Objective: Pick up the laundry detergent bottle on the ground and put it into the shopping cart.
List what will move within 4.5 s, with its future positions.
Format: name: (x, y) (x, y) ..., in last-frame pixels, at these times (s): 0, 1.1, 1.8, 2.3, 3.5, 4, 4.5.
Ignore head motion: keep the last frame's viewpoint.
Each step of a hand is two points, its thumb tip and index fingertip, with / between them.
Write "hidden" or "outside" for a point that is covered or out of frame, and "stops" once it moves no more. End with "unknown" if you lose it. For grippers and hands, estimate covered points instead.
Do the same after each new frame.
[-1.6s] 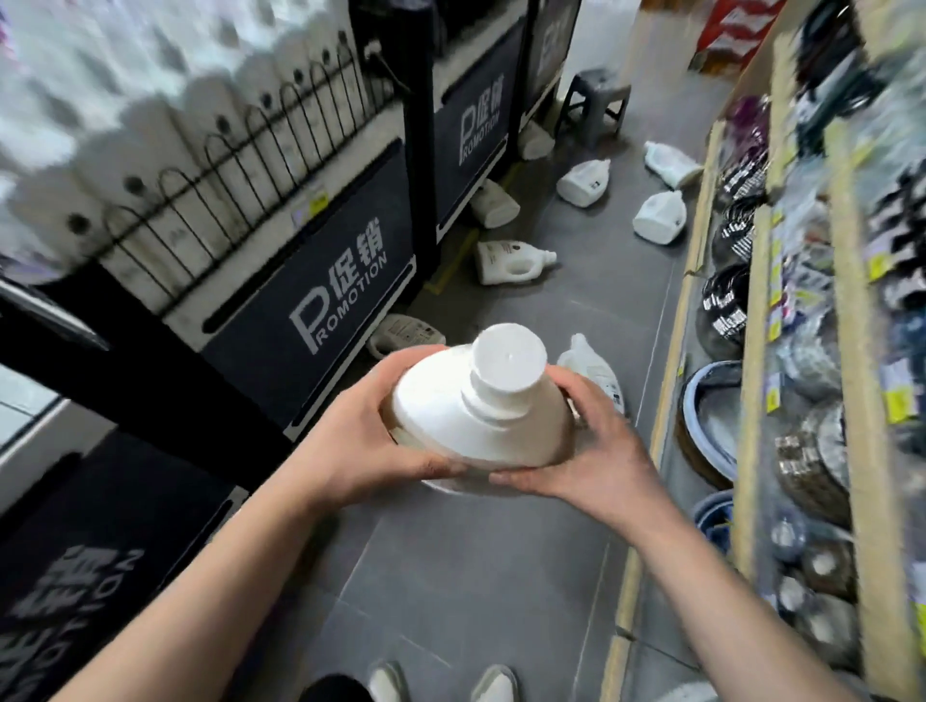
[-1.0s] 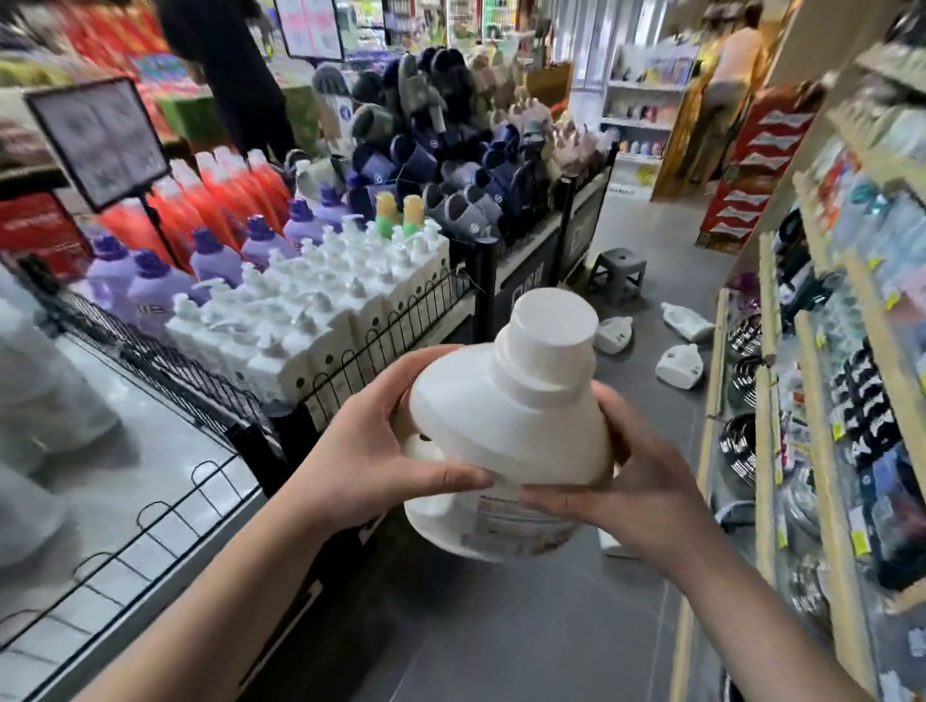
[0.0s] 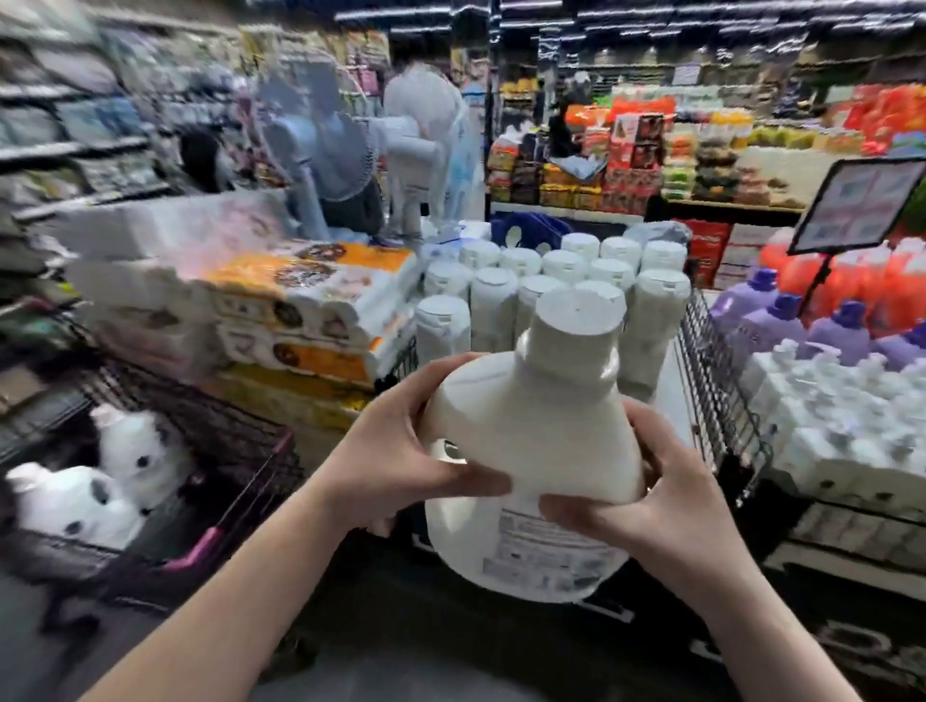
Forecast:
white laundry detergent bottle: (532, 456) outside outside outside (91, 508) (85, 519) (66, 506)
left hand: (502, 484)/(493, 361) outside outside outside/(6, 365) (62, 527)/(106, 489) (50, 542)/(102, 501) (39, 506)/(85, 469)
right hand: (550, 530)/(577, 408) outside/(40, 322) outside/(13, 320) outside/(32, 376) (71, 531)/(105, 511) (70, 547)/(108, 512) (80, 499)/(126, 469)

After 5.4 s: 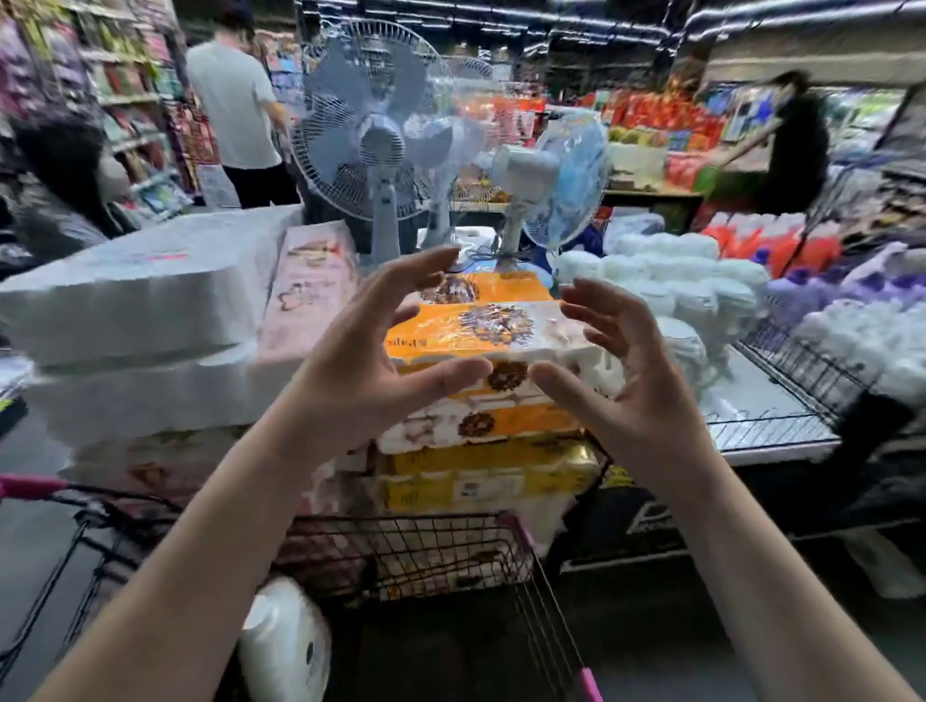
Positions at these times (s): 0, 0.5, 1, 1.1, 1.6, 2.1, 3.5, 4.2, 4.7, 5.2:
left hand: (480, 372)/(455, 255) outside/(904, 303) outside outside outside outside outside outside outside outside
right hand: (537, 373)/(568, 289) outside outside outside outside outside outside outside outside outside

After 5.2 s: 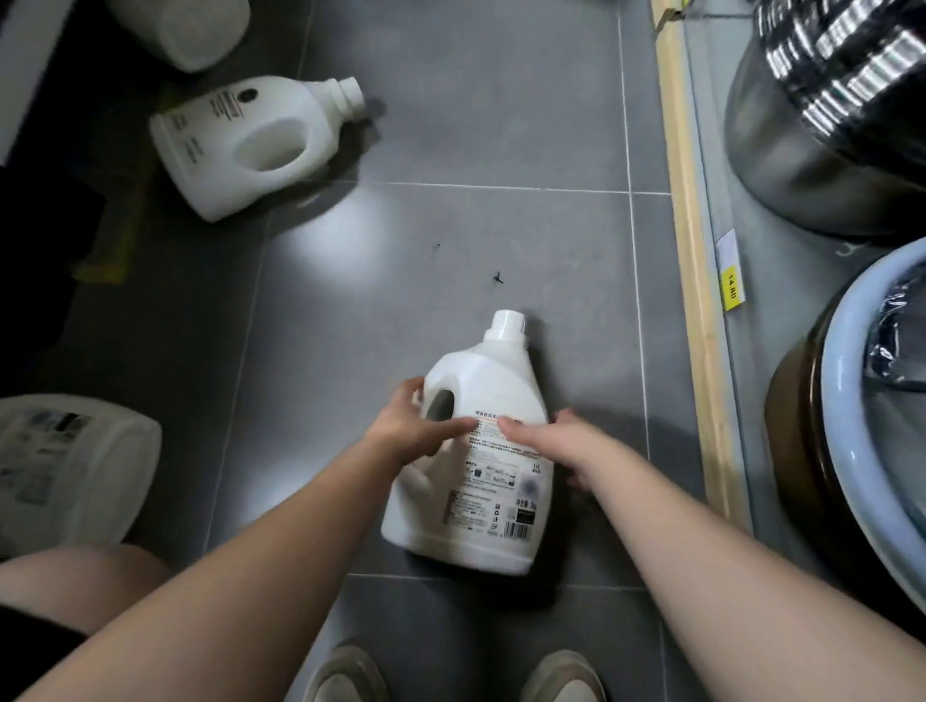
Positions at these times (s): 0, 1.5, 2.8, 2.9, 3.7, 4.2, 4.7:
white laundry detergent bottle: (475, 452) (457, 360) hidden hidden hidden hidden hidden
left hand: (474, 424)/(425, 380) (440, 419)/(422, 321) unknown
right hand: (488, 421)/(546, 422) (470, 424)/(515, 324) unknown

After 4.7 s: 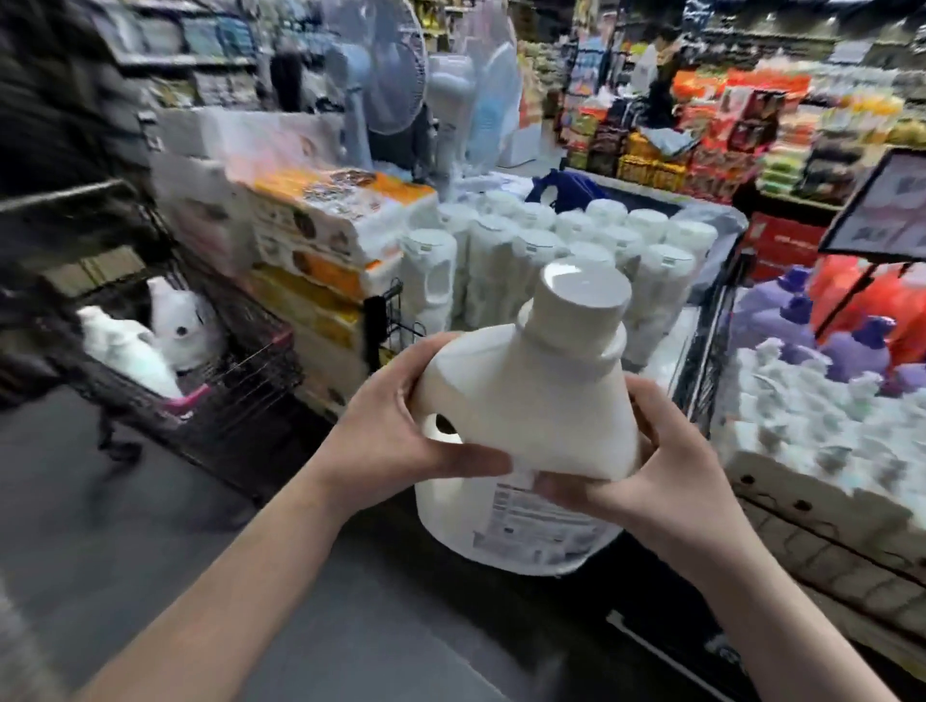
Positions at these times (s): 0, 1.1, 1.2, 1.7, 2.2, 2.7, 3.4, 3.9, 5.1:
white laundry detergent bottle: (527, 430) (134, 193) (135, 187) (135, 187) (122, 223) (155, 286) (176, 342) (173, 351) (61, 193)
left hand: (514, 473)/(489, 348) (127, 212)/(104, 164) (131, 206)/(104, 160) (135, 211)/(125, 170) (116, 242)/(131, 214) (136, 288)/(158, 270) (151, 339)/(175, 321) (146, 344)/(172, 326) (121, 142)/(139, 116)
right hand: (543, 505)/(580, 387) (146, 221)/(168, 183) (149, 216)/(166, 177) (143, 208)/(168, 183) (117, 244)/(142, 216) (141, 294)/(161, 272) (146, 331)/(174, 324) (144, 334)/(178, 338) (137, 142)/(162, 124)

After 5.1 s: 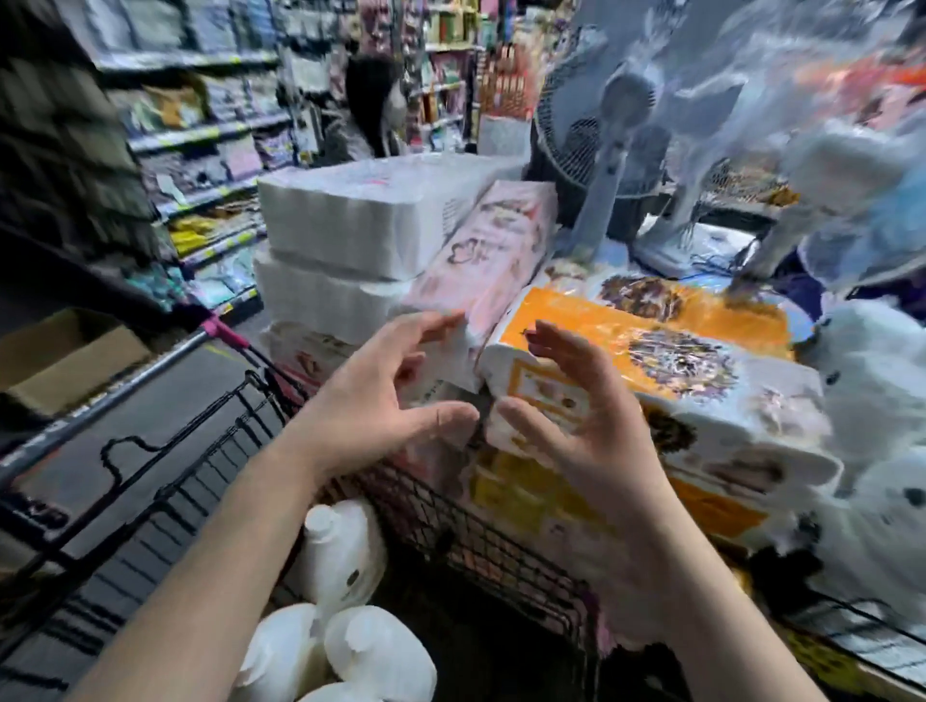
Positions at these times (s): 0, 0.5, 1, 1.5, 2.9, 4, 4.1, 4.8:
left hand: (474, 414)/(466, 312) outside/(900, 319) unknown
right hand: (499, 399)/(533, 330) outside unknown

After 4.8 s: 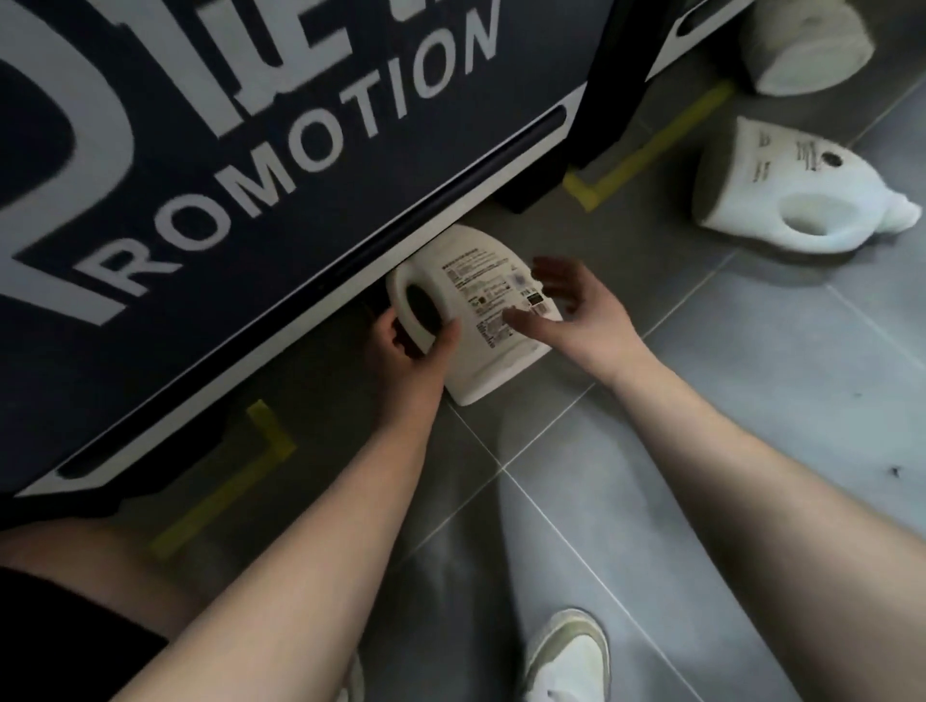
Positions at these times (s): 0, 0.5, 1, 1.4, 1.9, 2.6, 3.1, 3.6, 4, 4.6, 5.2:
white laundry detergent bottle: (475, 308) (469, 309) (479, 377) (476, 457) (478, 445) (507, 328) (500, 348) (513, 340) hidden hidden hidden
left hand: (458, 322)/(399, 303) (484, 358)/(423, 344) (448, 451)/(411, 400) (480, 401)/(419, 378) (482, 391)/(437, 360) (490, 353)/(468, 261) (485, 394)/(490, 284) (503, 407)/(503, 282) unknown
right hand: (505, 318)/(530, 264) (499, 331)/(540, 297) (481, 438)/(550, 422) (494, 420)/(554, 411) (493, 414)/(528, 417) (524, 374)/(572, 298) (501, 406)/(544, 314) (519, 407)/(554, 300) unknown

